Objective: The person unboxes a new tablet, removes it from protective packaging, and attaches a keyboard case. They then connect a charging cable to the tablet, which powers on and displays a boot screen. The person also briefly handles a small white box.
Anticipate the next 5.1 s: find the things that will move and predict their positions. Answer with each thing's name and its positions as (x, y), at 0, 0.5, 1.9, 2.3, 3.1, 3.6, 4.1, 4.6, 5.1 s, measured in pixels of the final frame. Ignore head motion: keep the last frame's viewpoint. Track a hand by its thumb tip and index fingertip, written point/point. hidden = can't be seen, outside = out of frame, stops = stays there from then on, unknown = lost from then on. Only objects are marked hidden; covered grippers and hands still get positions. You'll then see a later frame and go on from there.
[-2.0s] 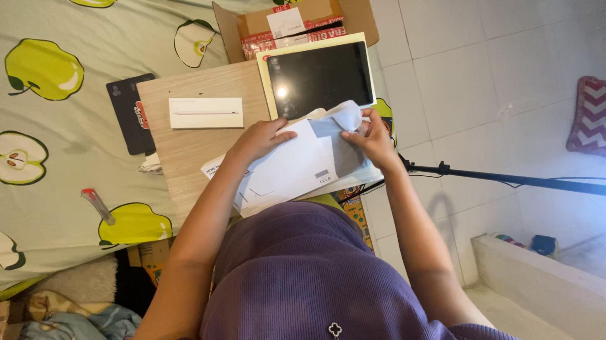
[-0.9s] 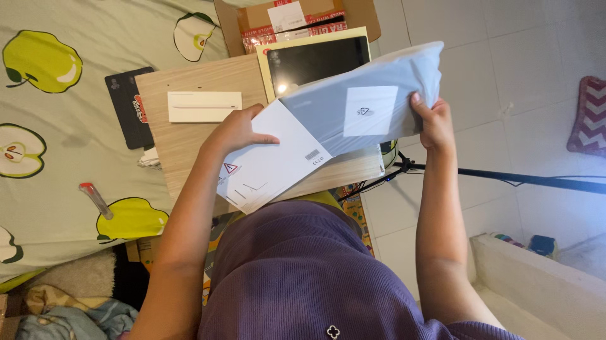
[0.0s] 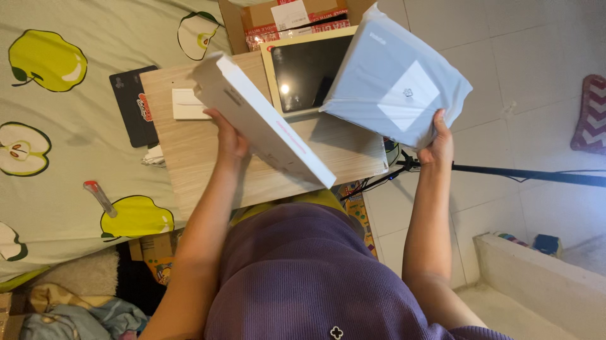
white keyboard product box: (263, 123) (253, 148) (248, 146) (251, 153) (327, 149) (344, 164) stops
translucent white plastic sleeve: (396, 80) (334, 77) (330, 87) (330, 87) (330, 87) (318, 91) (316, 116) (295, 134) (306, 141)
dark folding keyboard case: (393, 82) (332, 78) (328, 87) (328, 87) (328, 87) (316, 92) (313, 116) (296, 137) (305, 143)
small white instruction booklet: (409, 96) (343, 83) (335, 91) (335, 91) (335, 91) (323, 96) (323, 118) (316, 140) (330, 150)
left hand: (206, 112)/(226, 93) (232, 118)/(241, 112) (242, 117)/(249, 115) (217, 131)/(241, 124) (289, 157)/(269, 142) (299, 126)/(303, 131) (214, 121)/(255, 111) (268, 129)/(251, 97) (263, 123)/(266, 109)
right hand: (443, 110)/(431, 106) (378, 93)/(372, 95) (332, 160)/(357, 155) (328, 172)/(324, 164) (383, 149)/(388, 144) (344, 124)/(343, 117) (356, 138)/(352, 129) (353, 119)/(316, 120) (358, 120)/(313, 116)

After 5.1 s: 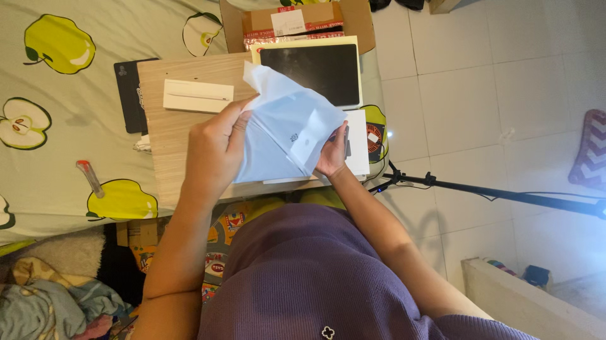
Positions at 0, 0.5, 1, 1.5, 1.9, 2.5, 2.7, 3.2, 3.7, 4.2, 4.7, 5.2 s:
translucent white plastic sleeve: (284, 127) (230, 117) (226, 140) (243, 145) (313, 148) (339, 165) stops
dark folding keyboard case: (286, 132) (310, 136) (359, 122) (378, 107) (386, 95) (343, 126) (332, 126) (315, 125) (316, 128) (312, 127) (321, 135) (317, 135)
small white instruction booklet: (308, 139) (324, 148) (376, 133) (395, 125) (403, 117) (360, 134) (349, 132) (338, 122) (333, 125) (336, 122) (332, 125) (332, 137)
left hand: (248, 111)/(253, 98) (160, 86)/(169, 98) (179, 134)/(182, 128) (219, 156)/(235, 138) (270, 137)/(289, 129) (268, 126)/(263, 116) (287, 133)/(292, 125) (284, 144)/(285, 131) (279, 145)/(282, 134) (279, 143)/(281, 131) (283, 149)/(286, 137) (279, 147)/(282, 136)
right hand: (350, 123)/(307, 116) (346, 138)/(336, 136) (402, 127)/(392, 123) (421, 125)/(408, 119) (430, 119)/(415, 111) (384, 122)/(373, 122) (371, 118)/(361, 119) (328, 139)/(364, 119) (355, 138)/(355, 134) (367, 134)/(374, 113) (328, 142)/(346, 107) (337, 140)/(352, 124)

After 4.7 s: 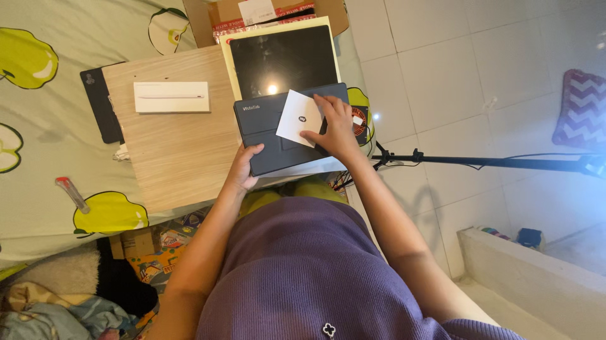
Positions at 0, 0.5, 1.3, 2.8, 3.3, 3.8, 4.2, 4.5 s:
dark folding keyboard case: (292, 129) (289, 129) (277, 131) (246, 98) (267, 117) (270, 126) (266, 109) (275, 111)
small white instruction booklet: (301, 118) (304, 130) (279, 140) (335, 125) (316, 133) stops
left hand: (260, 147)/(262, 134) (256, 145)/(259, 134) (249, 152)/(251, 141) (228, 144)/(228, 128) (230, 151)/(236, 133) (234, 120)/(272, 109) (246, 117)/(280, 107) (225, 115)/(268, 105)
right hand: (304, 135)/(318, 97) (314, 132)/(328, 113) (293, 142)/(315, 111) (348, 137)/(347, 136) (329, 126)/(335, 107) (300, 95)/(305, 72) (266, 157)/(289, 104) (323, 131)/(319, 111)

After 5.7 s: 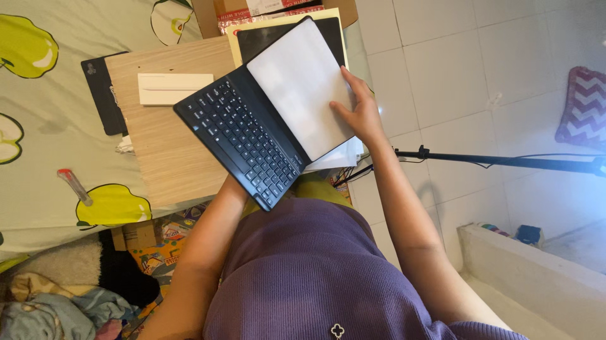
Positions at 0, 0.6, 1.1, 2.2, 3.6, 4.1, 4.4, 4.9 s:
dark folding keyboard case: (271, 114) (255, 128) (247, 128) (258, 109) (292, 131) (297, 134) (296, 133) (295, 121)
white foam sheet: (303, 90) (295, 74) (389, 54) (355, 136) stops
left hand: (227, 120)/(271, 114) (222, 126)/(266, 119) (217, 133)/(258, 126) (232, 130)/(273, 122) (243, 143)/(243, 139) (253, 148)/(241, 146) (251, 147)/(245, 144) (250, 134)/(239, 119)
right hand: (332, 105)/(344, 67) (334, 87)/(337, 81) (415, 65)/(414, 52) (326, 115)/(323, 101) (336, 90)/(327, 83) (338, 95)/(330, 90) (340, 94)/(332, 86) (343, 84)/(336, 76)

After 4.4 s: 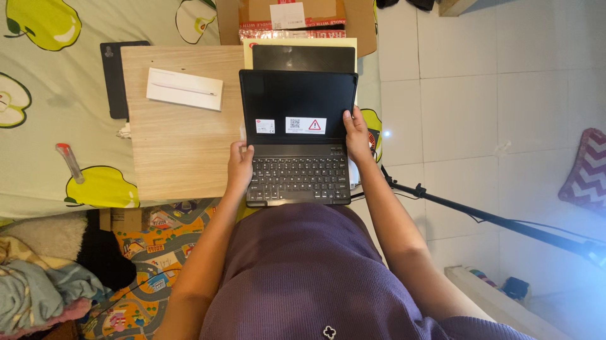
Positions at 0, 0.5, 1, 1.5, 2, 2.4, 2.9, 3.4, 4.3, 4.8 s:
dark folding keyboard case: (297, 141) (299, 129) (300, 128) (298, 136) (297, 139) (298, 138) (299, 136) (300, 132) (304, 138) (302, 140)
black tablet: (303, 59) (303, 59) (303, 59) (303, 59) (307, 53) (306, 48) (306, 31) outside (272, 65) (287, 55)
translucent printed protective film: hidden hidden hidden hidden hidden hidden hidden hidden (308, 129) (274, 86)
left hand: (252, 146)/(247, 142) (253, 134)/(245, 118) (252, 86)/(241, 72) (249, 95)/(251, 91) (253, 88)/(253, 77) (252, 86)/(258, 80) (251, 86)/(257, 80) (252, 77)/(259, 71) (256, 76)/(257, 61) (256, 69)/(265, 70)
right hand: (346, 111)/(340, 102) (351, 102)/(345, 93) (345, 106)/(345, 93) (368, 82)/(366, 74) (356, 73)/(352, 78) (353, 71)/(351, 79) (353, 65)/(345, 60) (448, 59)/(443, 46) (364, 91)/(355, 87) (378, 96)/(370, 88)

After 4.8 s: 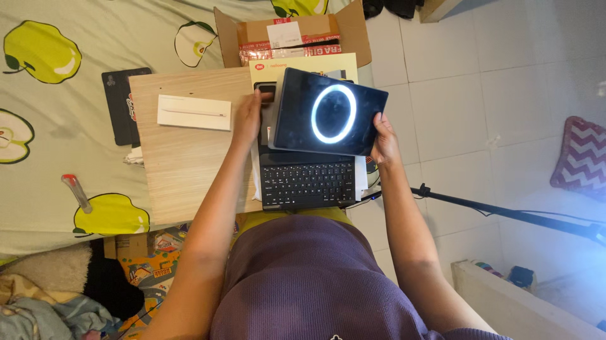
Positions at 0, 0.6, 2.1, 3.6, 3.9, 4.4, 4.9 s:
black tablet: (329, 112) (326, 107) (320, 110) (322, 119) (322, 122) (314, 123) (309, 123)
translucent printed protective film: (276, 109) (262, 101) (206, 129) stops
left hand: (258, 94)/(266, 94) (260, 97)/(274, 89) (201, 162)/(196, 159) (259, 108)/(257, 105) (260, 105)/(266, 101) (263, 106)/(268, 98) (272, 114)/(267, 96)
right hand: (379, 112)/(370, 105) (372, 110)/(368, 102) (381, 115)/(373, 107) (374, 110)/(368, 105) (373, 110)/(369, 105) (362, 109)/(358, 103) (356, 110)/(356, 99)

